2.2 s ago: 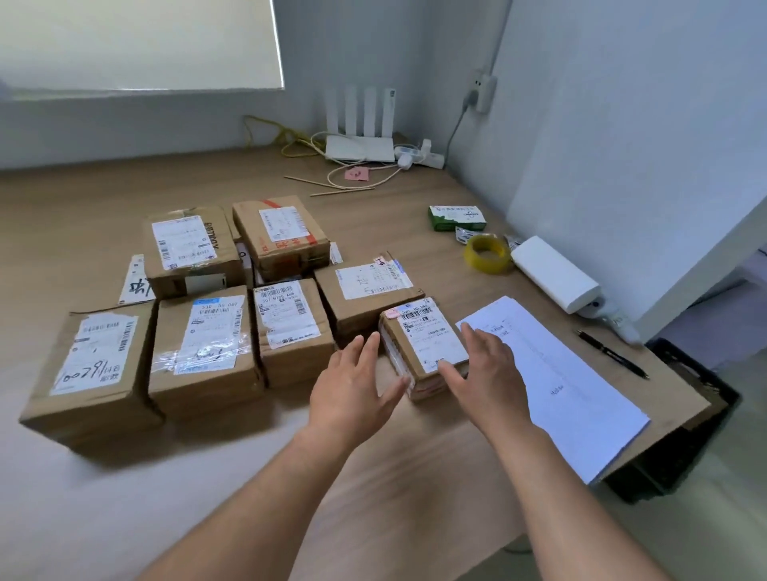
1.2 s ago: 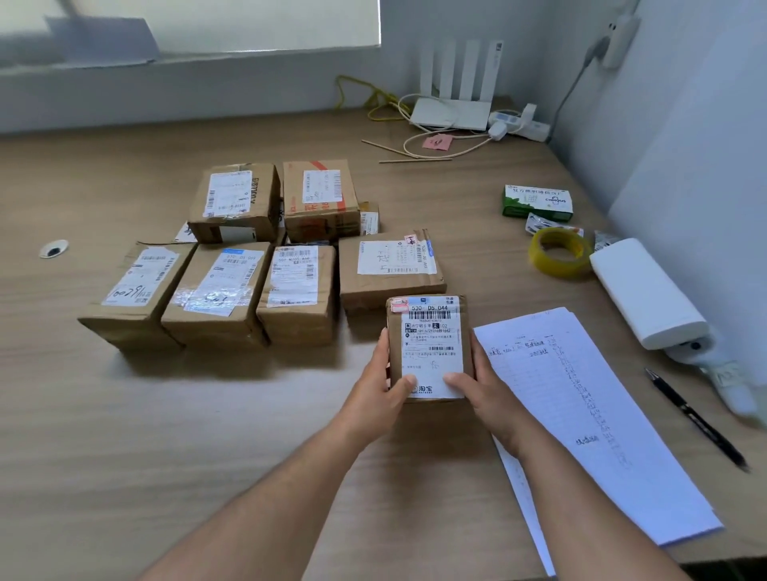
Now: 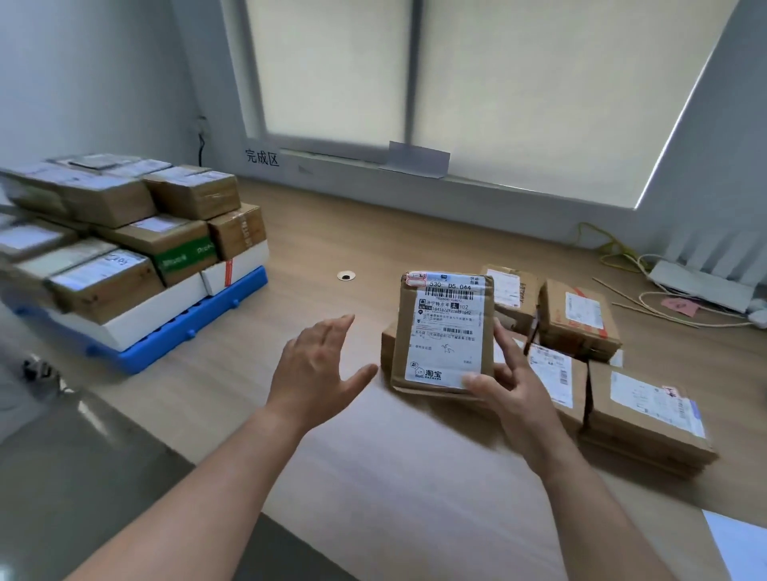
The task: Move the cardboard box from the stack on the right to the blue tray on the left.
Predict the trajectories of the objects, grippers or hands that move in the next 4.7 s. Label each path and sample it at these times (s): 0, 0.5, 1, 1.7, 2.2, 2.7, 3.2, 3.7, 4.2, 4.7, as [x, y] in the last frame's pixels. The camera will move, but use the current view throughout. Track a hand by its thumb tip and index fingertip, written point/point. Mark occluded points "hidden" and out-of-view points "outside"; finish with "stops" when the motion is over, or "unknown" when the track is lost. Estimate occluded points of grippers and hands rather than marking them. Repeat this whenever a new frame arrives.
small cardboard box with pink-printed tape: [443, 334] [231, 299] [157, 264] [150, 213] [147, 201] stops
left hand: [378, 360]/[349, 310] [174, 327]/[149, 284] [91, 289]/[61, 247] [97, 225]/[78, 191] [95, 205]/[97, 168] [107, 203]/[118, 175] [105, 201]/[114, 172] [78, 203]/[92, 186] [132, 275]/[152, 267] [224, 346]/[248, 312]
right hand: [463, 379]/[485, 309] [233, 328]/[267, 273] [158, 281]/[184, 240] [143, 218]/[176, 197] [131, 196]/[165, 195] [128, 215]/[167, 196] [131, 217]/[163, 199] [151, 232]/[172, 216] [180, 294]/[200, 272] [268, 369]/[302, 331]

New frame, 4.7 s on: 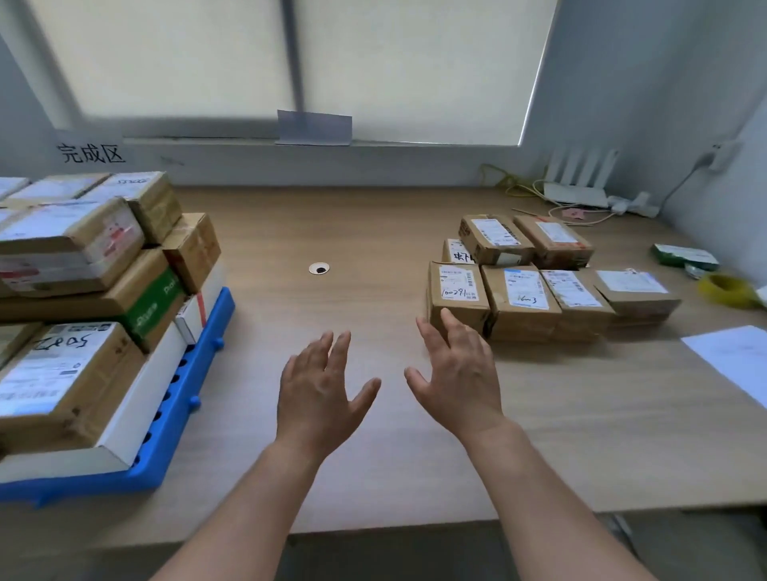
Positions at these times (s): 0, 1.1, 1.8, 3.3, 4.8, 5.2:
cardboard box marked 100291: [458, 295] [458, 295] [451, 298] [415, 344] outside outside
left hand: [377, 376]/[343, 333] [458, 302]/[430, 278] [439, 301]/[421, 282] [349, 397]/[311, 335] outside outside
right hand: [409, 382]/[424, 328] [491, 307]/[496, 312] [467, 304]/[475, 295] [449, 397]/[460, 328] outside outside

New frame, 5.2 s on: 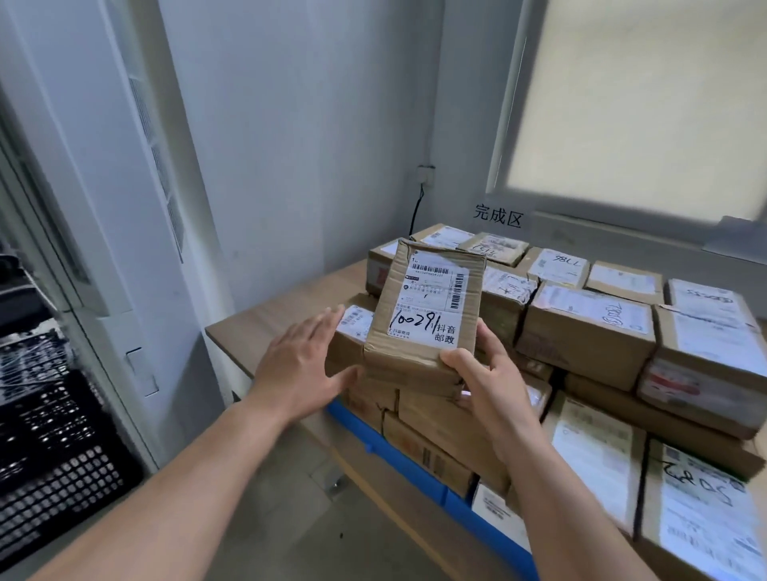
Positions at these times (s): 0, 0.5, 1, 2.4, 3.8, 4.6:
cardboard box marked 100291: [425, 316] [364, 284] [341, 282] [334, 274] stops
left hand: [366, 364]/[339, 295] [329, 334]/[323, 288] [321, 320]/[332, 281] [321, 314]/[337, 299] [355, 228]/[381, 261] [351, 258]/[367, 278]
right hand: [444, 350]/[472, 311] [380, 317]/[416, 284] [361, 299]/[395, 294] [363, 327]/[385, 313] [344, 320]/[395, 286] [353, 319]/[383, 299]

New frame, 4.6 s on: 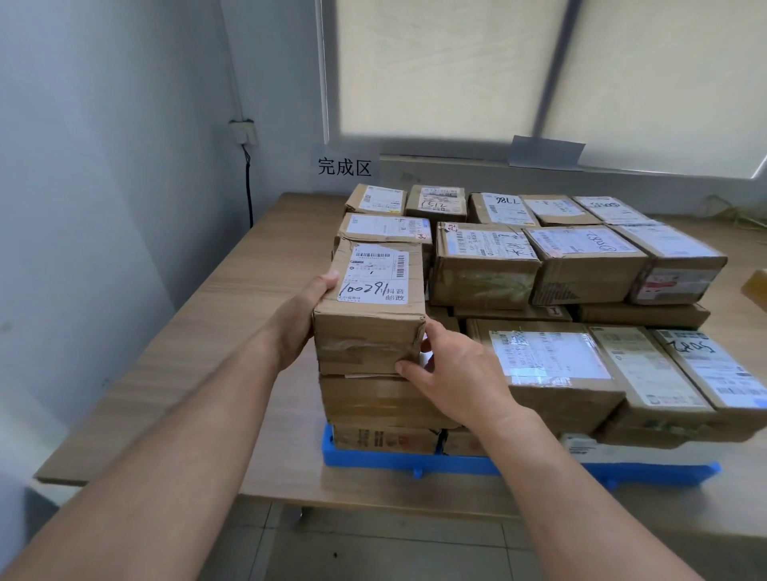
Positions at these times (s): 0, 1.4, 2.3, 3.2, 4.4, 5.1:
cardboard box marked 100291: [373, 302] [354, 293] stops
left hand: [338, 273]/[363, 290] outside/[712, 414] outside outside outside outside
right hand: [396, 351]/[411, 310] outside outside outside outside outside

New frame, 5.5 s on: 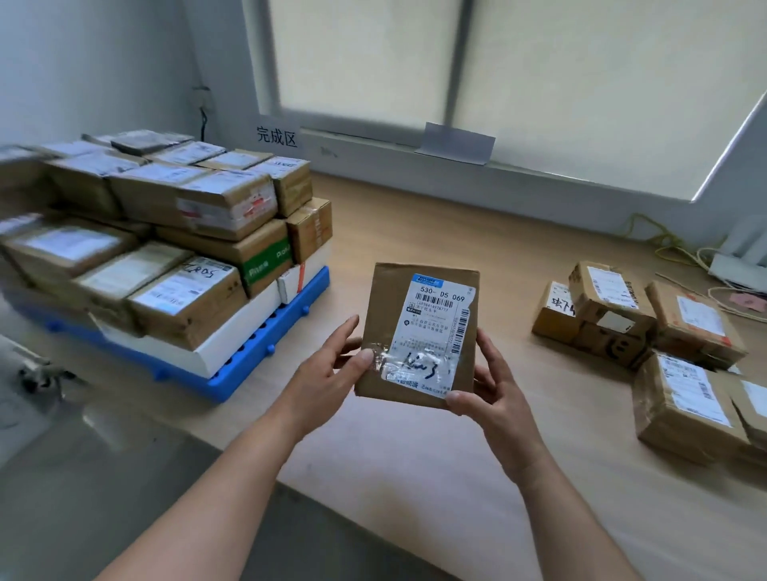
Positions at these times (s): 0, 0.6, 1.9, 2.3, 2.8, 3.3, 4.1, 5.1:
cardboard box with blue-topped label: [418, 335] [189, 312] [20, 209] outside [24, 201] [30, 198] [22, 195] [22, 195]
left hand: [372, 346]/[358, 307] [62, 372]/[44, 329] outside outside outside outside outside [111, 364]/[144, 326]
right hand: [445, 397]/[474, 325] [192, 375]/[235, 290] outside/[61, 185] outside/[29, 191] outside/[39, 190] outside/[57, 183] outside/[47, 176] [166, 385]/[198, 349]

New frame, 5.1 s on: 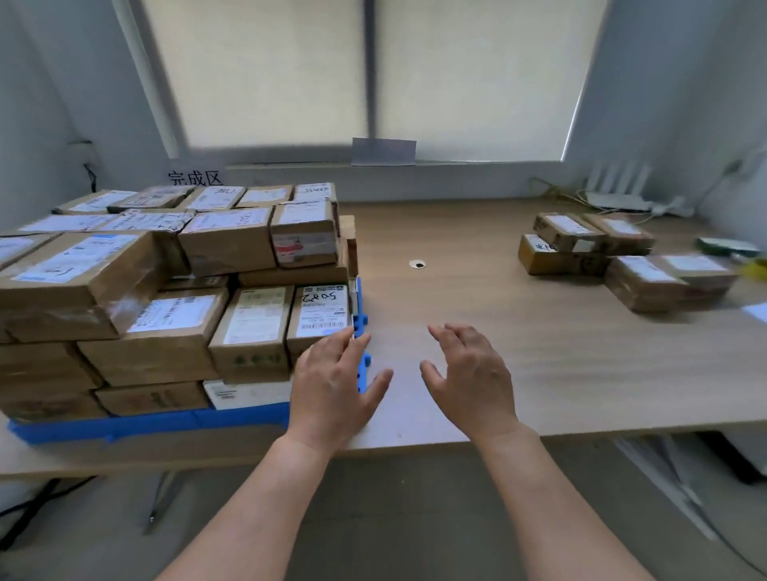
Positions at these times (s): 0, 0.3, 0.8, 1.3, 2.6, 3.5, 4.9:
narrow cardboard box with white label: [645, 283] [645, 283] [645, 283] [645, 283] [649, 276] [646, 256] [473, 316]
left hand: [391, 367]/[365, 339] [501, 381]/[471, 328] [635, 359]/[609, 315] [675, 297]/[649, 270] [641, 277]/[614, 275] [638, 265]/[618, 248] [465, 372]/[405, 341]
right hand: [425, 372]/[433, 334] [529, 391]/[542, 347] [668, 379]/[690, 339] [709, 296]/[726, 270] [671, 278]/[658, 289] [674, 275]/[655, 251] [513, 336]/[485, 291]

